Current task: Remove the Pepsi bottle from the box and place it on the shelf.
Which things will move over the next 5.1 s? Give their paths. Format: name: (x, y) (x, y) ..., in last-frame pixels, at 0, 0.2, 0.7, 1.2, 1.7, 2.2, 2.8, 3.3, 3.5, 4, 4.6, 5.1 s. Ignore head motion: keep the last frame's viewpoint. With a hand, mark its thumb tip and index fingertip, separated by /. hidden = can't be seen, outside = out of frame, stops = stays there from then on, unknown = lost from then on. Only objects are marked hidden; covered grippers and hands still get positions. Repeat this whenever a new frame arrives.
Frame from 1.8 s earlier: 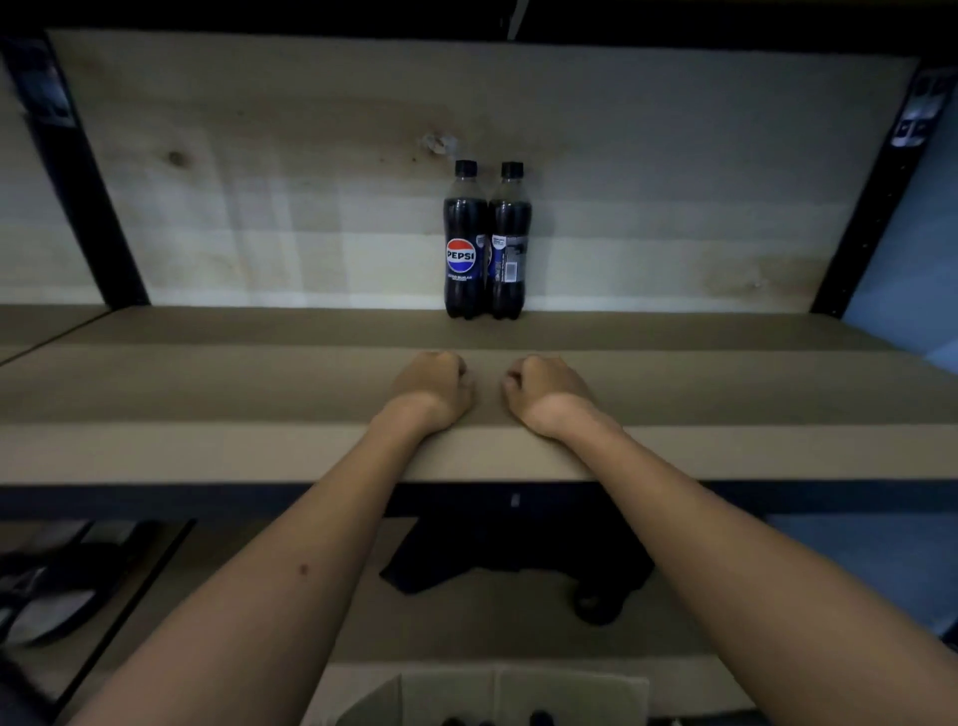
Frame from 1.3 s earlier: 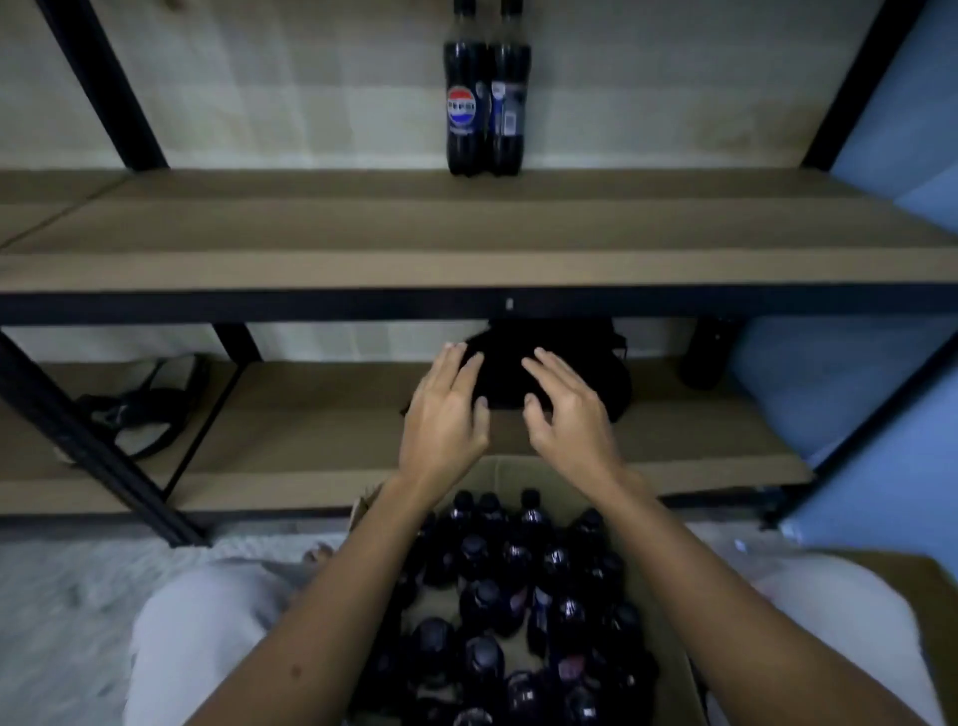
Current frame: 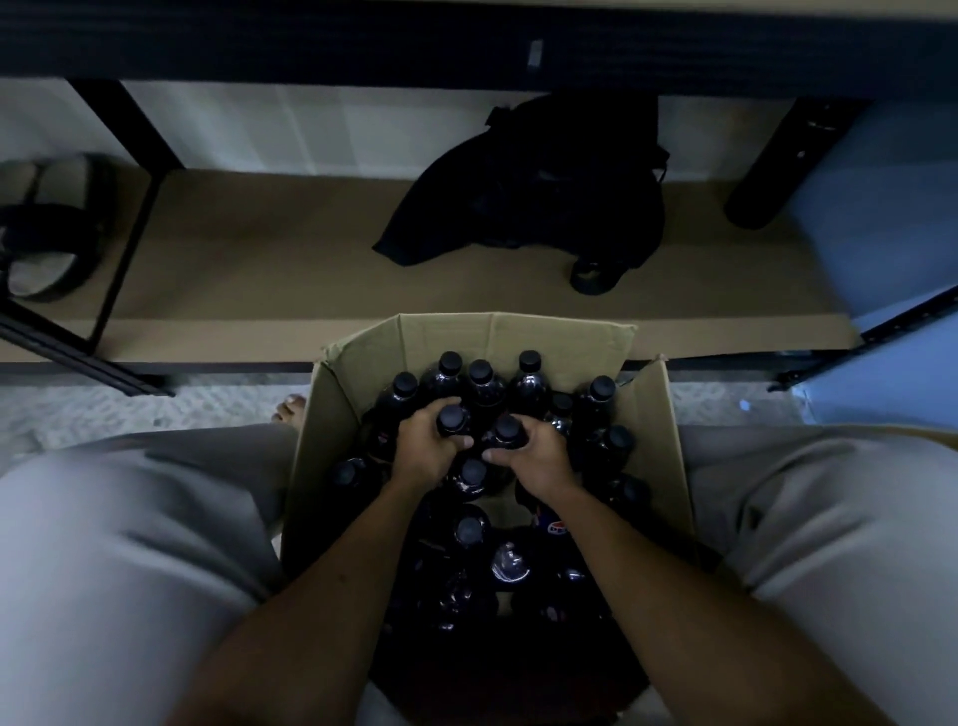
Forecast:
Pepsi bottle with black cap: (452, 436) (461, 422) (504, 300) hidden hidden hidden outside outside outside outside outside outside
Pepsi bottle with black cap: (507, 446) (512, 431) (598, 286) outside outside outside outside outside outside outside outside outside
left hand: (472, 443)/(458, 402) (478, 407)/(474, 380) (511, 183)/(520, 160) unknown
right hand: (482, 461)/(492, 433) (486, 415)/(499, 398) (579, 186)/(572, 161) unknown

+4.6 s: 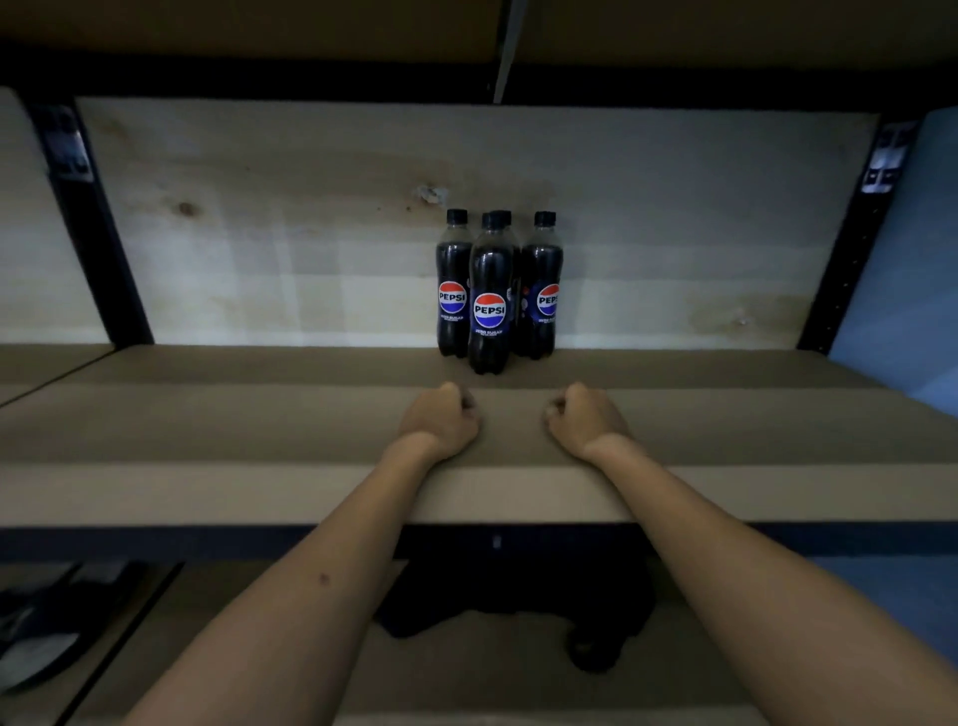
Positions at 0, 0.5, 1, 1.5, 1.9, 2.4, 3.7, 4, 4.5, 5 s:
Pepsi bottle with black cap: hidden outside outside outside outside outside (461, 360) (463, 355) (455, 303) (446, 291)
Pepsi bottle with black cap: hidden hidden outside outside outside outside (541, 369) (539, 364) (539, 308) (537, 294)
left hand: (475, 411)/(468, 408) (474, 569)/(466, 506) outside outside outside (444, 708)/(433, 649) (482, 388)/(432, 295) (483, 428)/(439, 337) (469, 350)/(424, 298) (462, 337)/(429, 308)
right hand: (550, 405)/(558, 409) (560, 574)/(565, 516) outside outside outside (505, 725)/(513, 696) (516, 371)/(562, 293) (523, 431)/(568, 350) (528, 350)/(563, 302) (520, 341)/(549, 312)

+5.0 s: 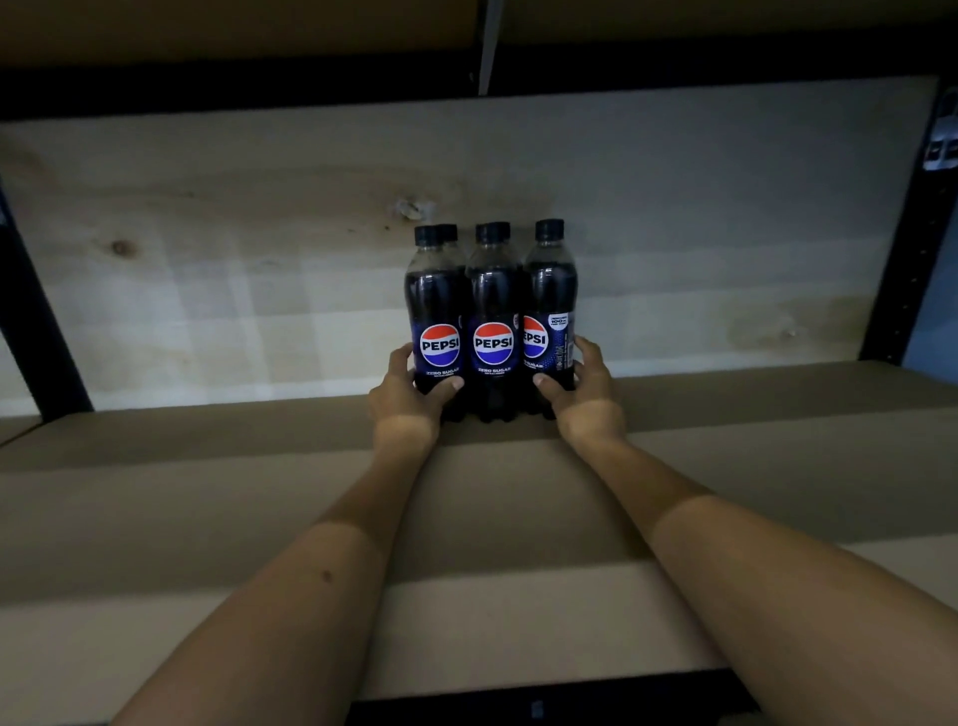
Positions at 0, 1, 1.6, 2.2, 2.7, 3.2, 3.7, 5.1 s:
Pepsi bottle with black cap: hidden outside outside outside outside outside outside (478, 485)
Pepsi bottle with black cap: hidden outside outside outside outside outside outside (620, 466)
left hand: (460, 380)/(417, 346) (470, 589)/(455, 587) outside outside outside outside outside (527, 445)/(451, 312)
right hand: (533, 380)/(565, 340) (576, 600)/(573, 592) outside outside outside outside outside (581, 446)/(635, 318)

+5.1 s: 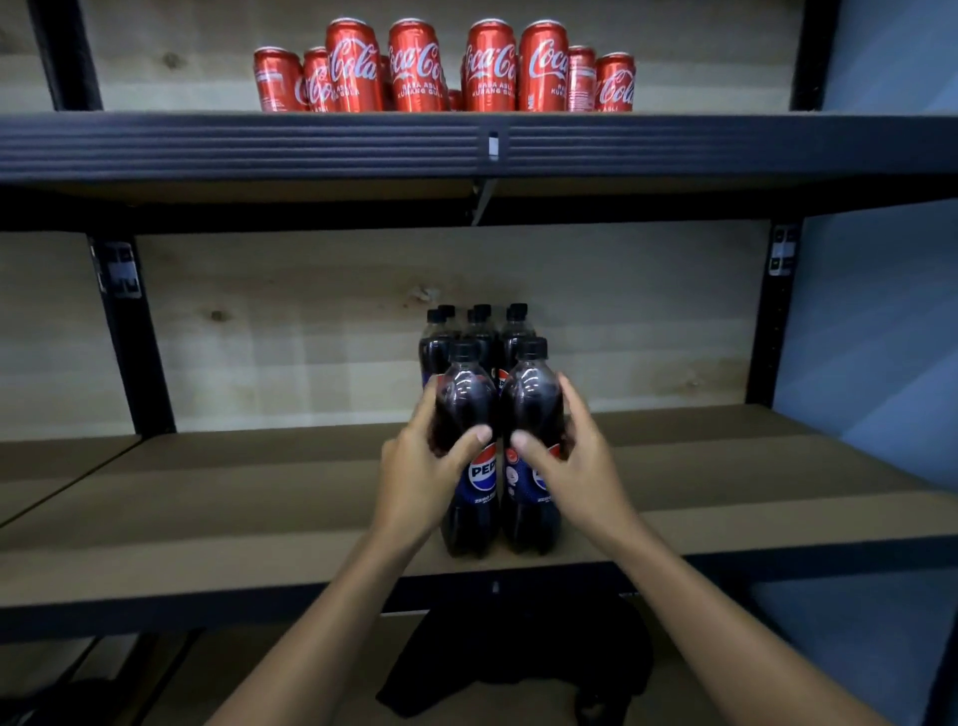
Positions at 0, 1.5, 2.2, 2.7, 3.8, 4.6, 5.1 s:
Pepsi bottle with black cap: (469, 448) (558, 356) (556, 378) stops
Pepsi bottle with black cap: (533, 446) (594, 354) (591, 374) stops
left hand: (490, 434)/(457, 375) (578, 405)/(548, 386) (569, 422)/(555, 404) (574, 485)/(560, 486) outside outside outside
right hand: (516, 437)/(544, 378) (591, 408)/(601, 387) (610, 423)/(612, 415) (613, 484)/(612, 485) outside outside outside

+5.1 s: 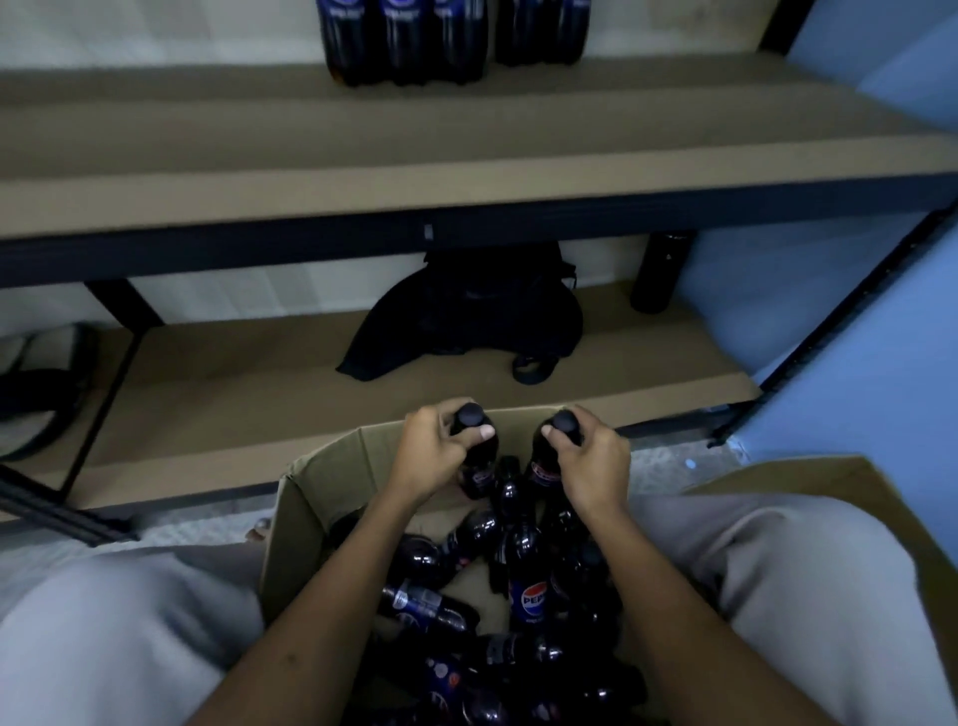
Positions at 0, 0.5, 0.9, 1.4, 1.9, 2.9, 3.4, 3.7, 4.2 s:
Pepsi bottle with black cap: (476, 452) (464, 312) outside outside outside outside outside stops
Pepsi bottle with black cap: (552, 455) (581, 327) (609, 12) outside outside outside outside outside outside
left hand: (490, 431)/(479, 430) (501, 205)/(490, 220) outside outside outside (530, 71)/outside (532, 52)/(500, 4) (525, 39)/(503, 16) (515, 59)/(500, 32)
right hand: (545, 428)/(554, 424) (579, 213)/(611, 185) outside outside outside (560, 59)/(594, 1) (550, 45)/outside (545, 54)/(579, 6) (552, 70)/(574, 56)

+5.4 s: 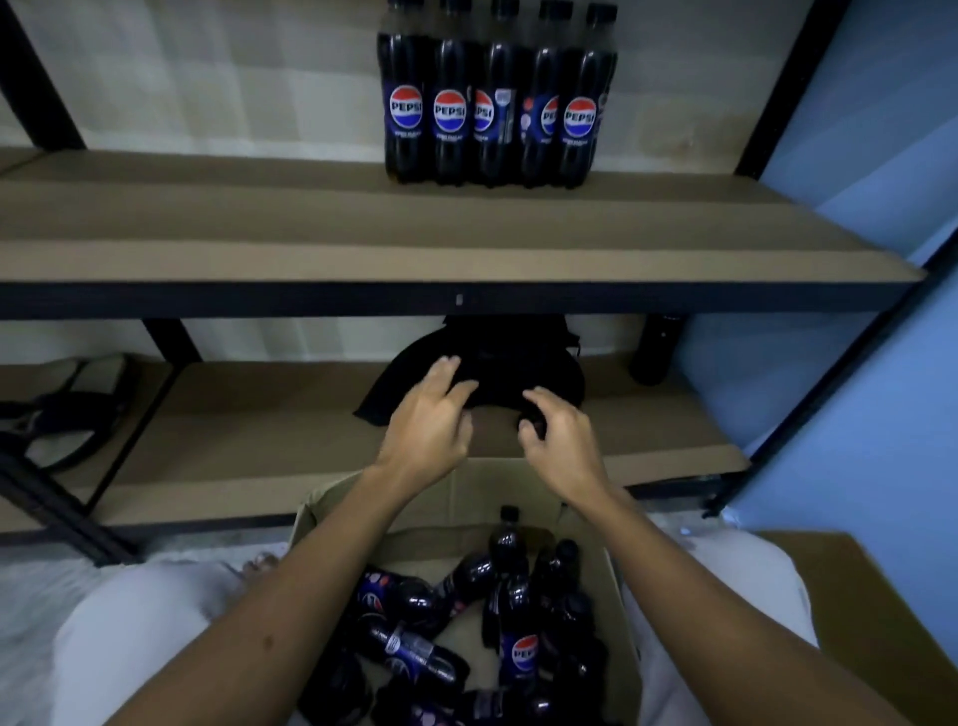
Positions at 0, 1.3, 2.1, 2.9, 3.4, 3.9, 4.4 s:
Pepsi bottle with black cap: (467, 581) (463, 560) (419, 520) (143, 94) (170, 59) (176, 63) (237, 68)
Pepsi bottle with black cap: (519, 633) (502, 608) (470, 533) (244, 83) (247, 54) (279, 75) (299, 68)
left hand: (464, 416)/(471, 380) (466, 594)/(473, 539) (447, 514)/(430, 478) (263, 97)/(220, 12) (258, 71)/outside (296, 197)/(186, 75) (304, 162)/(259, 130)
right hand: (524, 424)/(526, 393) (480, 601)/(492, 578) (452, 502)/(469, 500) (316, 24)/(328, 58) outside/(288, 16) (331, 211)/(357, 147) (313, 163)/(349, 151)

